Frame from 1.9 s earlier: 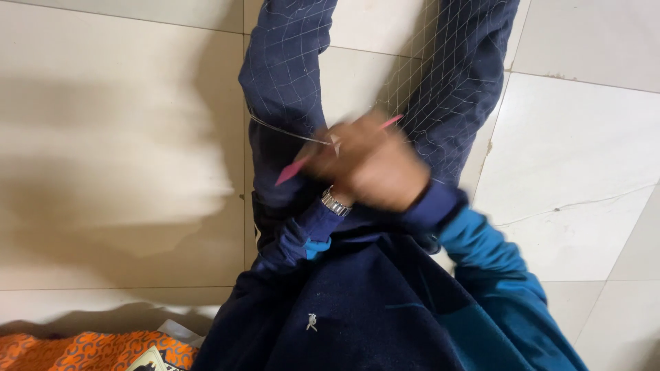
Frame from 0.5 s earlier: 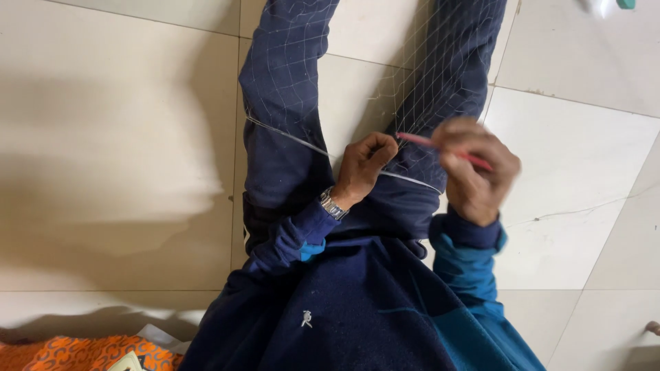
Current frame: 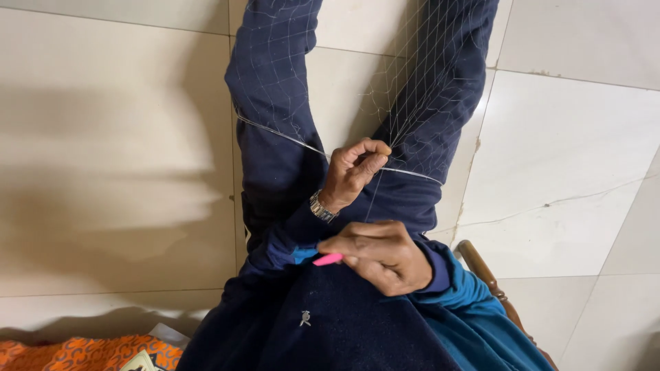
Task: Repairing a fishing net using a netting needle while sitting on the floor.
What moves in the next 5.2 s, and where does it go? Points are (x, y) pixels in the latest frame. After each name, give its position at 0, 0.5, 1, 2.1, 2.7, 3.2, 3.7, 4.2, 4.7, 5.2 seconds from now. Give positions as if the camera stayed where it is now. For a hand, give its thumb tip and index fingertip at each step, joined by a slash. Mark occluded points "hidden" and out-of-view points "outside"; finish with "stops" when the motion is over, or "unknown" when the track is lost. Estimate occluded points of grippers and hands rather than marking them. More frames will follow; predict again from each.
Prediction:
pink netting needle: (345, 256) (411, 88) (380, 141) (615, 102) (529, 133) (317, 236) (435, 195) (381, 195) (379, 181) (392, 171)
white mesh fishing net: (407, 82) (398, 65) (406, 61) (410, 81) (421, 67) (414, 80) (412, 78) (417, 84) (413, 88) (414, 90)
left hand: (385, 157)/(387, 152) (363, 142)/(375, 142) (360, 135)/(380, 145) (333, 183)/(334, 182) (391, 130)/(387, 101) (373, 144)/(372, 128) (397, 160)/(394, 160) (389, 139)/(394, 146) (392, 143)/(390, 155) (385, 116)/(399, 134)
right hand: (347, 255)/(321, 250) (414, 96)/(392, 88) (380, 141)/(374, 130) (615, 103)/(606, 97) (515, 152)/(511, 135) (318, 236)/(308, 232) (432, 207)/(427, 193) (387, 182)/(385, 165) (377, 187)/(376, 177) (385, 189)/(385, 180)

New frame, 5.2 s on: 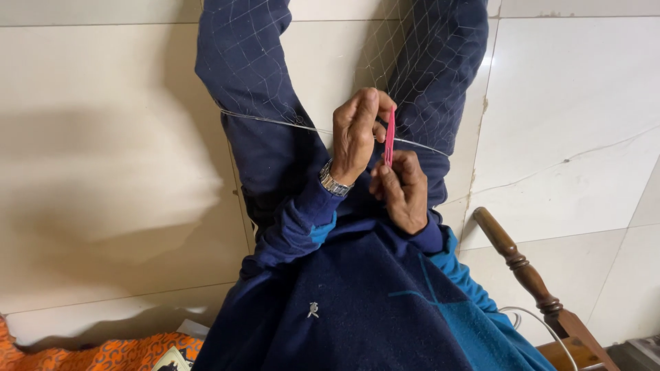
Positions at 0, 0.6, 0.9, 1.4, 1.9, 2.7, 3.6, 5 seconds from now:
pink netting needle: (389, 149) (418, 141) (411, 165) (612, 164) (493, 138) (365, 110) (238, 254) (399, 78)
white mesh fishing net: (400, 60) (410, 62) (418, 60) (417, 56) (411, 48) (413, 18) (406, 59) (393, 18)
left hand: (372, 93)/(390, 109) (363, 84)/(382, 108) (396, 107)/(402, 120) (408, 133)/(405, 127) (415, 137)/(413, 133) (412, 145)/(417, 135) (367, 129)/(368, 117) (356, 117)/(360, 122)
right hand: (384, 169)/(383, 160) (416, 148)/(413, 137) (418, 175)/(411, 171) outside outside (369, 100)/(365, 102) (245, 245)/(241, 245) (403, 78)/(398, 71)

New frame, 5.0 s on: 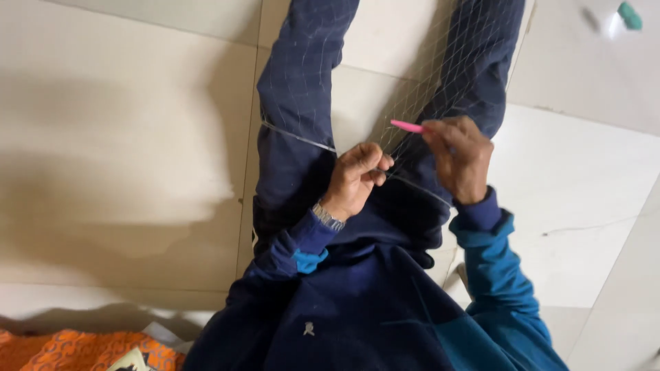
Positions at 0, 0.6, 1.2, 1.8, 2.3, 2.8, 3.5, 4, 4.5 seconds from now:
pink netting needle: (423, 129) (421, 164) (399, 135) (327, 261) (253, 242) (414, 96) (390, 143) (363, 137) (351, 149)
white mesh fishing net: (428, 80) (434, 94) (462, 85) (459, 84) (454, 88) (417, 114) (438, 73) (433, 89) (434, 75)
left hand: (376, 152)/(378, 158) (383, 159)/(384, 158) (385, 157)/(396, 155) (398, 141)/(398, 138) (386, 152)/(388, 147) (369, 156)/(371, 159) (373, 154)/(376, 154) (374, 152)/(377, 156) (380, 155)/(375, 165)
right hand: (426, 130)/(423, 124) (423, 166)/(423, 161) (396, 142)/(396, 135) (329, 267)/(315, 262) (279, 253)/(268, 246) (425, 90)/(411, 84) (393, 142)/(388, 131) (363, 194)/(354, 186) (359, 144)/(373, 146)

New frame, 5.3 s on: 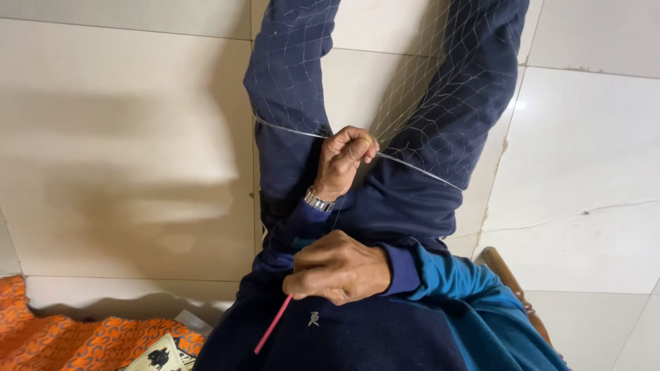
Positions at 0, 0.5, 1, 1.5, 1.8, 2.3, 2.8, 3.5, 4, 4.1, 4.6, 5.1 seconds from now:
pink netting needle: (286, 303) (260, 296) (262, 308) (224, 294) (220, 238) (428, 95) (377, 128) (244, 199) (259, 203) (258, 205) (255, 203) (392, 118)
white mesh fishing net: (421, 85) (420, 84) (425, 82) (434, 85) (432, 86) (434, 67) (437, 56) (432, 92) (427, 96) (426, 95) (425, 94) (423, 75)
left hand: (366, 147)/(369, 146) (366, 159)/(360, 130) (366, 156)/(362, 131) (370, 146)/(366, 135) (379, 148)/(372, 136) (401, 161)/(399, 157) (412, 172)/(417, 168) (351, 155)/(349, 140) (347, 151)/(352, 142) (347, 148)/(351, 140) (352, 147)/(353, 143) (348, 139)/(354, 139)
right hand: (293, 291)/(292, 289) (273, 287)/(269, 283) (274, 297)/(271, 294) (239, 269)/(235, 270) (248, 238)/(232, 237) (454, 89)/(438, 88) (384, 114)/(381, 115) (255, 195)/(251, 194) (257, 203)/(255, 207) (255, 203)/(253, 208) (247, 205)/(253, 210) (401, 119)/(392, 114)

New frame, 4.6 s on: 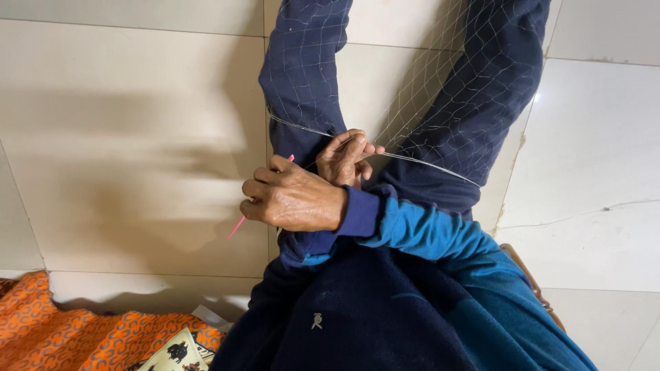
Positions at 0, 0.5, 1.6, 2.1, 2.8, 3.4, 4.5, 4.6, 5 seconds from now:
pink netting needle: (258, 199) (397, 110) (365, 124) (283, 274) (408, 93) (325, 182) (424, 172) (450, 178) (564, 127)
white mesh fishing net: (433, 82) (430, 62) (437, 60) (436, 72) (436, 42) (436, 69) (442, 77) stops
left hand: (358, 140)/(359, 135) (353, 132)/(358, 132) (380, 136)/(381, 143) (369, 140)/(374, 139) (347, 126)/(366, 137) (351, 128)/(366, 139) (378, 128)/(376, 126) (392, 129)/(387, 131) (399, 136)/(390, 139)
right hand: (250, 202)/(256, 206) (406, 111)/(396, 106) (363, 124)/(363, 117) (298, 265)/(292, 266) (423, 88)/(411, 90) (329, 187)/(325, 180) (453, 183)/(449, 178) (454, 189)/(446, 179) (566, 132)/(560, 137)

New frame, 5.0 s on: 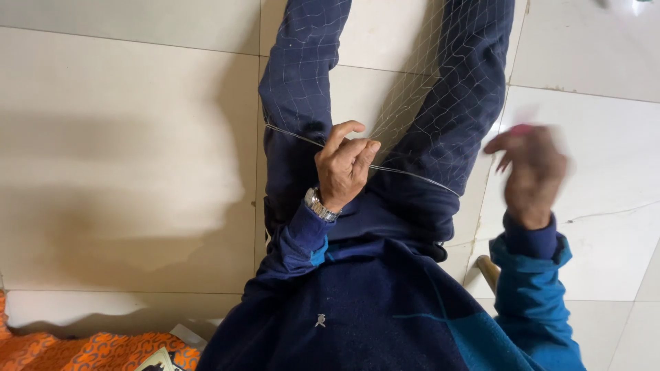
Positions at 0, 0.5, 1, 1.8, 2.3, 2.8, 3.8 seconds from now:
pink netting needle: (518, 134) (555, 133) (388, 95) (211, 211) (219, 252) (221, 246) (377, 148)
white mesh fishing net: (418, 91) (412, 78) (415, 49) (423, 107) (425, 105) (425, 108) (417, 97)
left hand: (378, 144)/(370, 148) (388, 153)/(383, 158) (399, 166)/(397, 164) (343, 163)/(340, 148) (343, 158)/(345, 150) (349, 154)/(349, 149) (347, 148)/(350, 147)
right hand: (520, 139)/(516, 143) (615, 66)/(602, 35) (386, 89)/(386, 96) (208, 218)/(199, 220) (218, 254)/(207, 262) (208, 251)/(212, 261) (379, 150)/(380, 142)

